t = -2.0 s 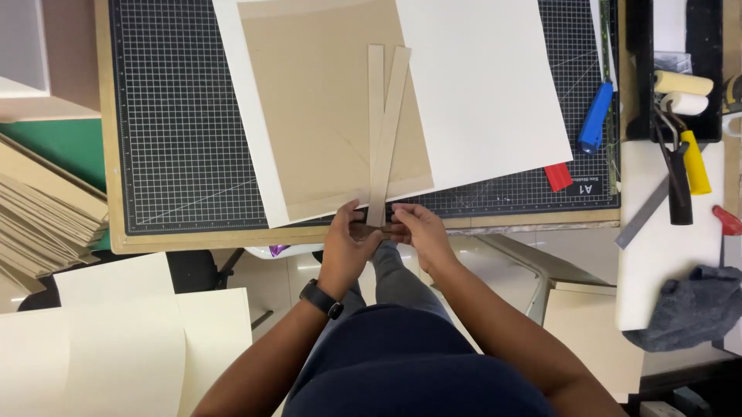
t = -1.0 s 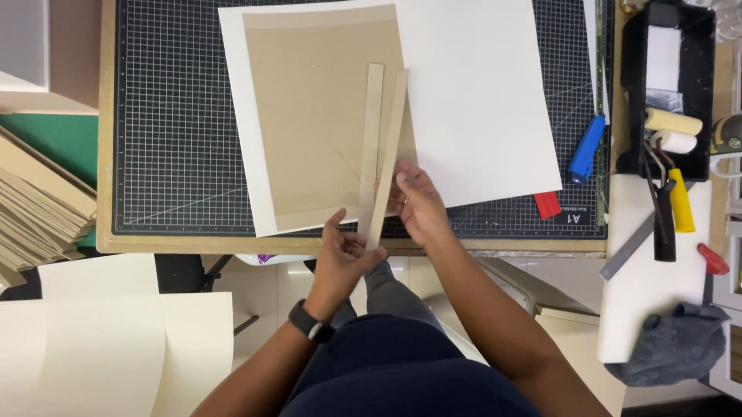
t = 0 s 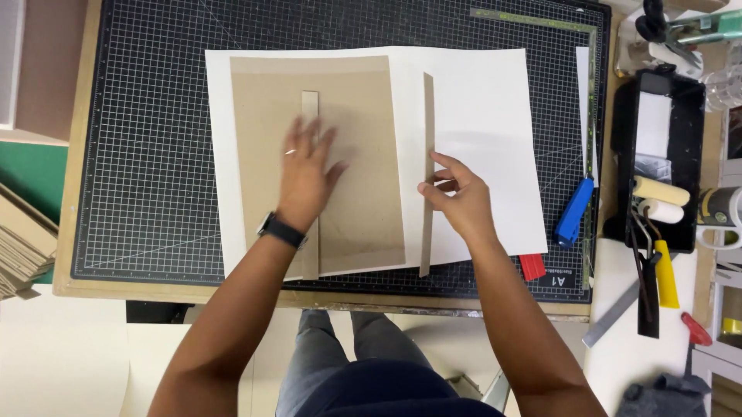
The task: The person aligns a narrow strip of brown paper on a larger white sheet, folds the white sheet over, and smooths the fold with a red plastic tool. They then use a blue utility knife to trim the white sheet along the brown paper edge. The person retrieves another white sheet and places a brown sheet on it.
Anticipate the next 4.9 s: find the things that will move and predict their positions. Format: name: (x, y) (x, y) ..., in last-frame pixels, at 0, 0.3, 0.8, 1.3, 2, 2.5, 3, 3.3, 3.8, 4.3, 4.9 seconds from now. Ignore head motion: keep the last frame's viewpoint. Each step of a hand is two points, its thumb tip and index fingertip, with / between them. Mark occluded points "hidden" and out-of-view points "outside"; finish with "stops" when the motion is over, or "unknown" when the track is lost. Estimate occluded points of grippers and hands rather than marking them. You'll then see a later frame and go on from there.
narrow brown cardboard strip: (428, 174) (410, 154) (404, 158) (405, 155) (406, 156) (407, 148) stops
left hand: (343, 165)/(334, 130) (384, 103)/(388, 90) (383, 109)/(389, 88) (385, 109)/(393, 90) (385, 113)/(393, 89) (397, 121)/(393, 86) (401, 131)/(391, 90) (401, 130)/(392, 91) (400, 130)/(392, 90) (398, 130)/(396, 92) (403, 138)/(395, 91)
right hand: (420, 187)/(432, 156) (404, 167)/(414, 138) (400, 170)/(406, 143) (399, 166)/(407, 141) (401, 168)/(405, 142) (401, 169)/(408, 138) (410, 204)/(418, 173) (407, 207)/(415, 180) (406, 207)/(414, 179) (407, 208)/(413, 180) (413, 140)/(412, 123)

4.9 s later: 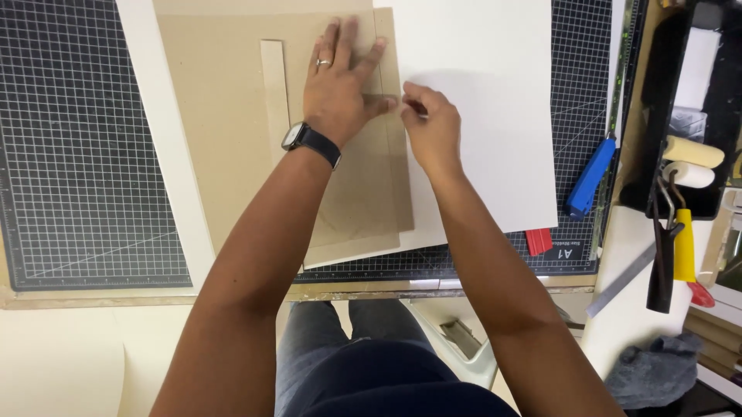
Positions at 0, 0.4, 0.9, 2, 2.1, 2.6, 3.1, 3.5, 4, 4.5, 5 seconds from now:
left hand: (395, 104)/(382, 41) (396, 101)/(380, 44) (394, 101)/(384, 43) (392, 196)/(418, 186) (403, 199)/(417, 208) (406, 218)/(411, 217) (406, 219)/(412, 216) (405, 220)/(414, 216) (403, 223)/(414, 214) (396, 233)/(413, 216) (401, 237)/(419, 211)
right hand: (407, 108)/(405, 86) (408, 97)/(402, 76) (400, 40)/(393, 25) (389, 37)/(374, 16) (387, 36)/(373, 15) (382, 37)/(387, 31) (389, 29)/(376, 15) (390, 81)/(392, 51) (387, 45)/(374, 25) (395, 48)/(374, 20) (401, 136)/(383, 109)

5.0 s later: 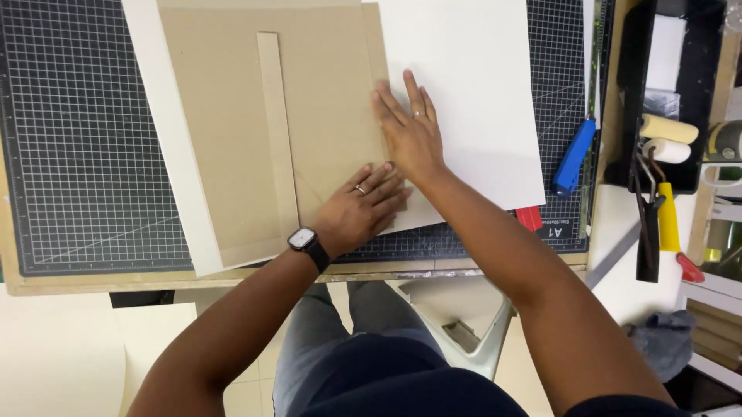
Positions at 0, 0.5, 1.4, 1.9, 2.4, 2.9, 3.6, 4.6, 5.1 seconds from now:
narrow brown cardboard strip: (384, 104) (384, 104) (384, 104) (384, 104) (384, 104) (388, 119) (350, 186) (264, 185) (228, 125)
large white paper sheet: (403, 98) (403, 98) (403, 98) (403, 98) (403, 98) (403, 121) (354, 205) (255, 207) (204, 130)
large brown cardboard sheet: (282, 118) (282, 118) (282, 118) (282, 118) (282, 118) (287, 122) (283, 110) (279, 101) (329, 113)
left hand: (396, 216)/(412, 190) (401, 243)/(408, 210) (402, 240)/(404, 208) (401, 243)/(405, 212) (364, 298)/(373, 287) (368, 286)/(373, 264) (280, 305)/(285, 281) (43, 303)/(16, 245) (276, 123)/(297, 108)
right hand: (393, 121)/(375, 94) (405, 173)/(385, 150) (412, 99)/(368, 68) (418, 215)/(395, 195) (462, 36)/outside (515, 119)/(546, 114) (409, 301)/(408, 290) (376, 89)/(353, 67) (393, 212)/(384, 187)

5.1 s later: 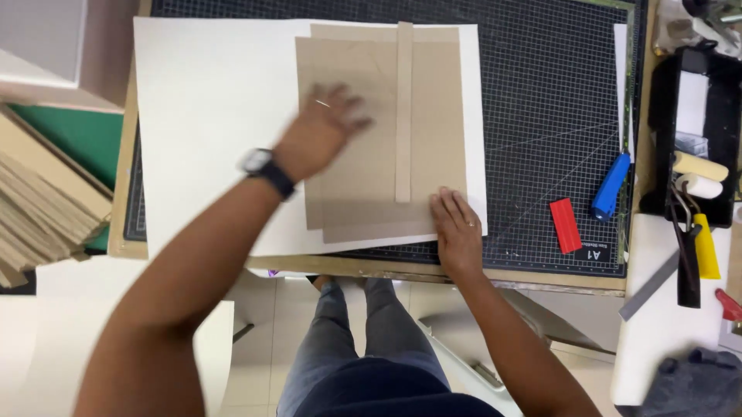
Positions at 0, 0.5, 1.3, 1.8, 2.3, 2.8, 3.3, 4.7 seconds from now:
narrow brown cardboard strip: (306, 133) (321, 149) (344, 116) stops
narrow brown cardboard strip: (403, 112) (409, 126) (522, 134) (503, 140) (483, 142) stops
large white paper sheet: (290, 133) (306, 147) (329, 118) stops
large brown cardboard sheet: (390, 131) (400, 147) (407, 128) stops
left hand: (348, 134)/(366, 123) (415, 165)/(413, 166) (533, 112)/(534, 105) (464, 94)/(469, 79) (458, 95)/(467, 76) (459, 96)/(470, 79) (459, 95)/(468, 79) (478, 124)/(471, 73)
right hand: (439, 221)/(434, 197) (452, 233)/(447, 215) (509, 163)/(524, 137) (494, 143)/(504, 122) (478, 142)/(484, 123) (477, 141)/(484, 123) (475, 143)/(483, 123) (486, 215)/(494, 195)

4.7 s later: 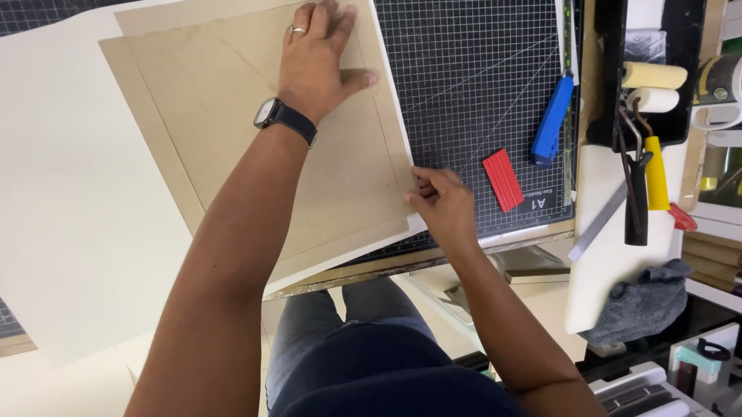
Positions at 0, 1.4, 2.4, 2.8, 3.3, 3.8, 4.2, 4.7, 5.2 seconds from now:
narrow brown cardboard strip: (388, 110) (382, 105) (374, 100) (373, 99) (373, 100) (374, 101) (369, 103) (371, 98) (368, 98)
left hand: (378, 80)/(350, 11) (359, 74)/(370, 43) (382, 147)/(389, 143) (382, 151)/(390, 145) (380, 148)/(395, 143) (379, 149)/(393, 142) (377, 151)/(395, 140) (381, 144)/(399, 138) (376, 148)/(391, 140)
right hand: (406, 197)/(413, 170) (400, 197)/(402, 166) (391, 194)/(403, 167) (393, 199)/(406, 179) (381, 55)/(382, 44) (370, 36)/(366, 11) (366, 37)/(356, 2) (346, 10)/(338, 13) (346, 16)/(331, 4)

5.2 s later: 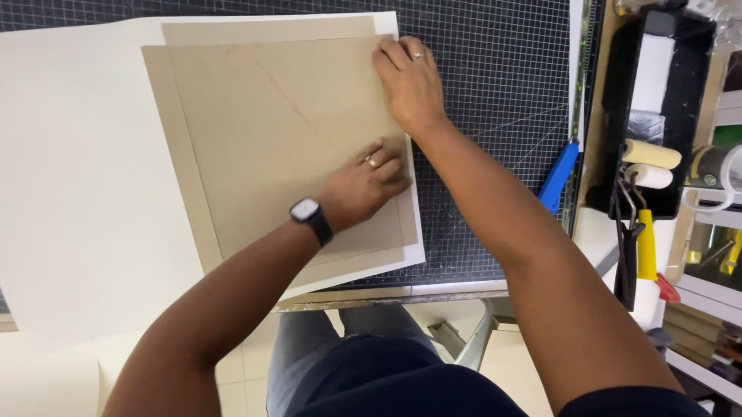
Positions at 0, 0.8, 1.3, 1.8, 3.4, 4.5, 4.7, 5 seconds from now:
narrow brown cardboard strip: (183, 164) (183, 164) (183, 164) (202, 181) (188, 188) hidden hidden hidden
narrow brown cardboard strip: (397, 139) (401, 148) (401, 148) (403, 179) (403, 192) hidden hidden hidden
large white paper sheet: (166, 168) (166, 168) (166, 168) (183, 179) (178, 158) (213, 137) (218, 134) (244, 146)
large brown cardboard sheet: (292, 151) (292, 151) (292, 151) (307, 170) (306, 168) hidden hidden hidden
left hand: (395, 185)/(410, 180) (392, 257)/(404, 244) (304, 313)/(320, 267) (274, 326)/(284, 289) (294, 312)/(294, 293) unknown
right hand: (388, 65)/(376, 53) (395, 70)/(376, 55) (371, 161)/(364, 138) (336, 327)/(329, 290) (386, 288)/(417, 263) (494, 232)/(521, 213) (500, 236)/(521, 216) (499, 227)/(514, 203)

